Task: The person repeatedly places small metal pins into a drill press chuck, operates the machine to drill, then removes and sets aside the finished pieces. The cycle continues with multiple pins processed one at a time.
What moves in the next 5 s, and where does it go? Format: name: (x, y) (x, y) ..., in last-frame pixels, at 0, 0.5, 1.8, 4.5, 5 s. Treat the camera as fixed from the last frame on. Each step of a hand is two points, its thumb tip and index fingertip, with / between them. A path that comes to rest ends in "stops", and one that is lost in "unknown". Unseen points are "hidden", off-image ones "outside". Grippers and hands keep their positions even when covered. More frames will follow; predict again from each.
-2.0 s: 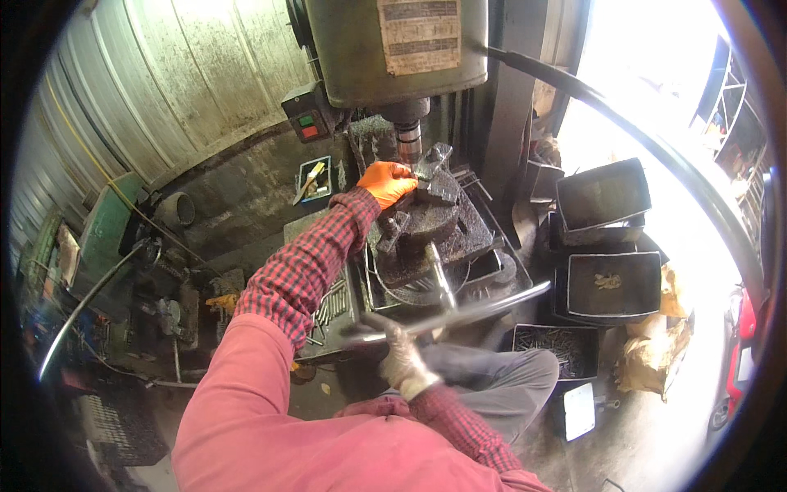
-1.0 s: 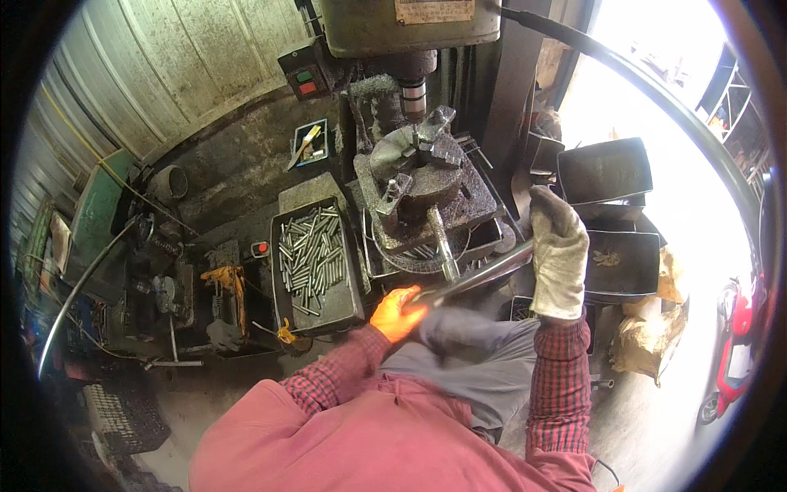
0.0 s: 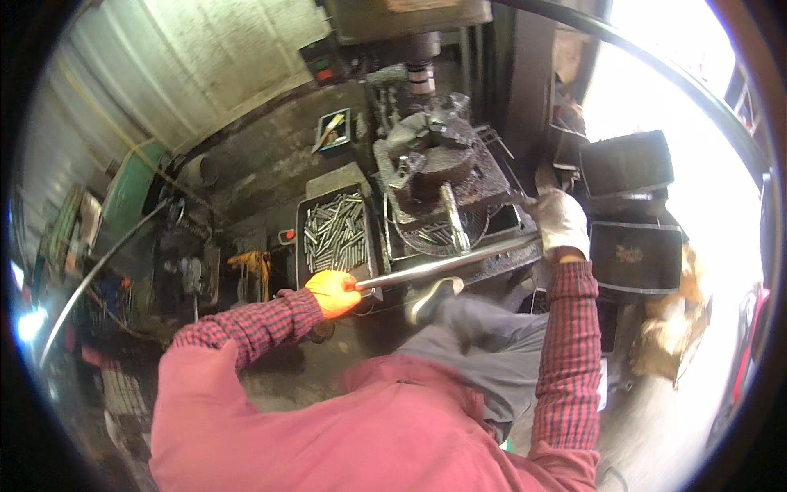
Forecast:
long drill press feed lever: (670, 70) (670, 70) (670, 70) hidden (603, 93)
left hand: (367, 296)/(357, 296) (319, 152)/(305, 150) (310, 135)/(308, 133) (356, 280)/(345, 282) (354, 282)/(346, 285)

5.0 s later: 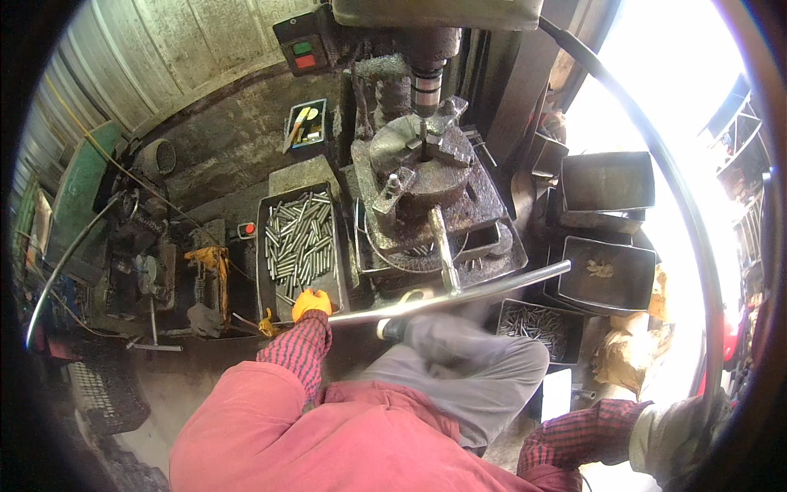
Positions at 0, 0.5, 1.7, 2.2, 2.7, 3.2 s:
long drill press feed lever: (665, 166) (662, 171) (645, 185) (645, 183) (661, 175) (671, 176)

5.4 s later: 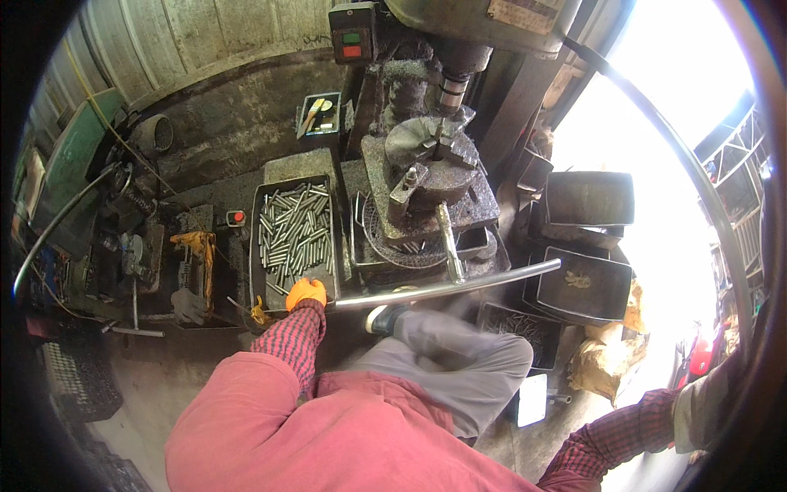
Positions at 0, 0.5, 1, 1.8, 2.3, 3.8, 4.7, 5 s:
long steel T-handle chuck key: (457, 287) (457, 287) (462, 285) (458, 280) (455, 283) (443, 287) (499, 272) (470, 286)
left hand: (314, 280)/(306, 286) (309, 261)/(303, 246) (399, 309)/(396, 297) (293, 255)/(287, 253) (294, 247)/(286, 246) (434, 137)/(428, 134) (438, 140)/(432, 135) (440, 140)/(430, 132)

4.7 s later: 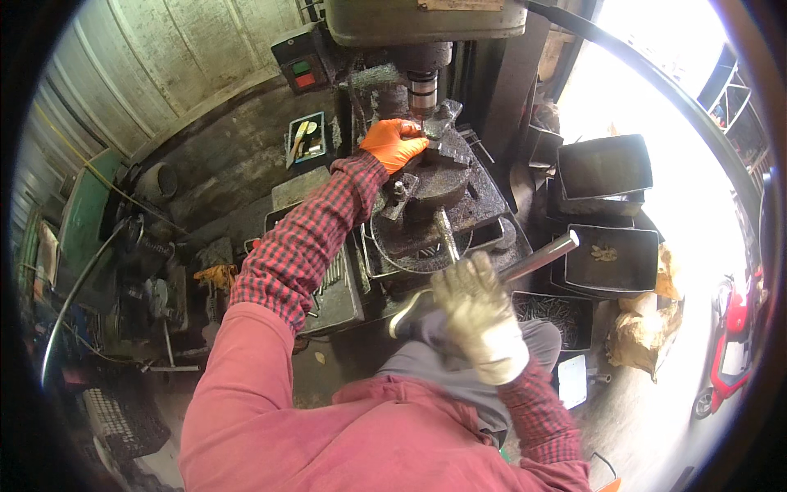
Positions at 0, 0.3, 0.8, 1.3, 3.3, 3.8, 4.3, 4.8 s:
long steel T-handle chuck key: (507, 274) (466, 304) (463, 296) stops
long drill press feed lever: (689, 101) (689, 101) (689, 101) (689, 101) hidden (636, 166) (633, 178) (628, 181)
left hand: (427, 142)/(421, 138) (429, 142)/(419, 134) (360, 144)/(359, 128) (382, 301)/(384, 320) (327, 282)/(333, 282) (353, 333)/(354, 334) (346, 338)/(348, 339) (345, 340)/(346, 340)
right hand: (456, 300)/(442, 272) (491, 268)/(522, 240) (544, 215)/(558, 223) (511, 240)/(538, 243) unknown

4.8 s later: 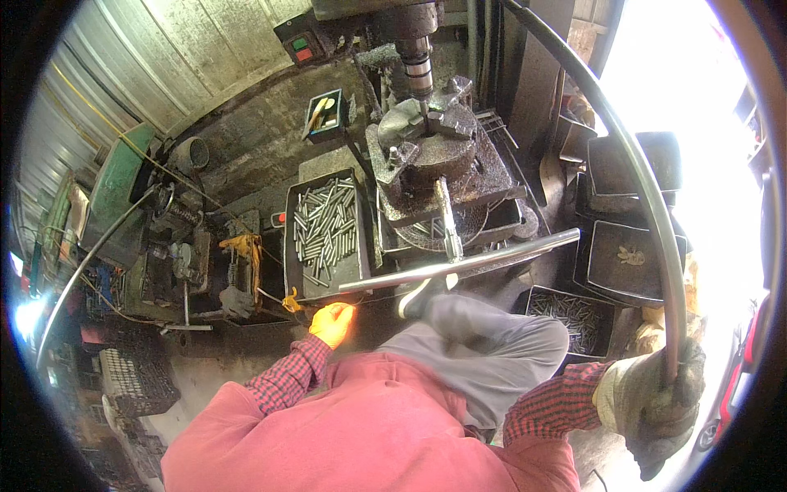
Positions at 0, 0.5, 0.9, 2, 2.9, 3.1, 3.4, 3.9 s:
long drill press feed lever: (632, 150) (646, 141) (650, 139) (674, 133) (696, 119) (700, 117) (711, 107) (704, 75)
left hand: (350, 310)/(351, 311) (355, 312)/(357, 313) (353, 309)/(356, 311) (358, 309)/(360, 310) (352, 304)/(355, 306) (338, 273)/(341, 272) (390, 283)/(387, 260) (410, 289)/(404, 282)
right hand: (667, 453)/(657, 438) (690, 435)/(682, 420) (711, 422)/(713, 398) unknown

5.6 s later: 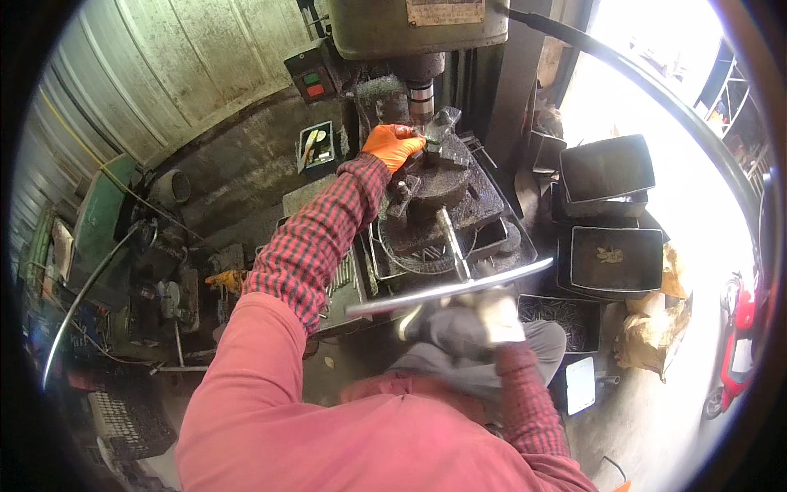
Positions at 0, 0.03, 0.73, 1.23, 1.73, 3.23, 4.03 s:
long steel T-handle chuck key: (461, 288) (463, 288) (461, 288) (461, 288) (467, 273) (454, 283) (462, 290)
small wooden-handled brush: (307, 149) (307, 149) (307, 149) (307, 149) (307, 149) (307, 149) (389, 145)
small metal pin: (422, 139) (422, 139) (365, 129) (411, 134) (424, 142) stops
left hand: (422, 142)/(419, 141) (421, 141)/(419, 140) (366, 136)/(365, 127) (412, 132)/(409, 127) (424, 149)/(422, 146) (333, 162)/(330, 150) (353, 162)/(358, 155)
right hand: (453, 304)/(467, 267) (471, 295)/(491, 263) (532, 320)/(542, 300) (532, 344)/(544, 329) (472, 306)/(501, 271) (527, 226)/(542, 235) (529, 230)/(543, 248)

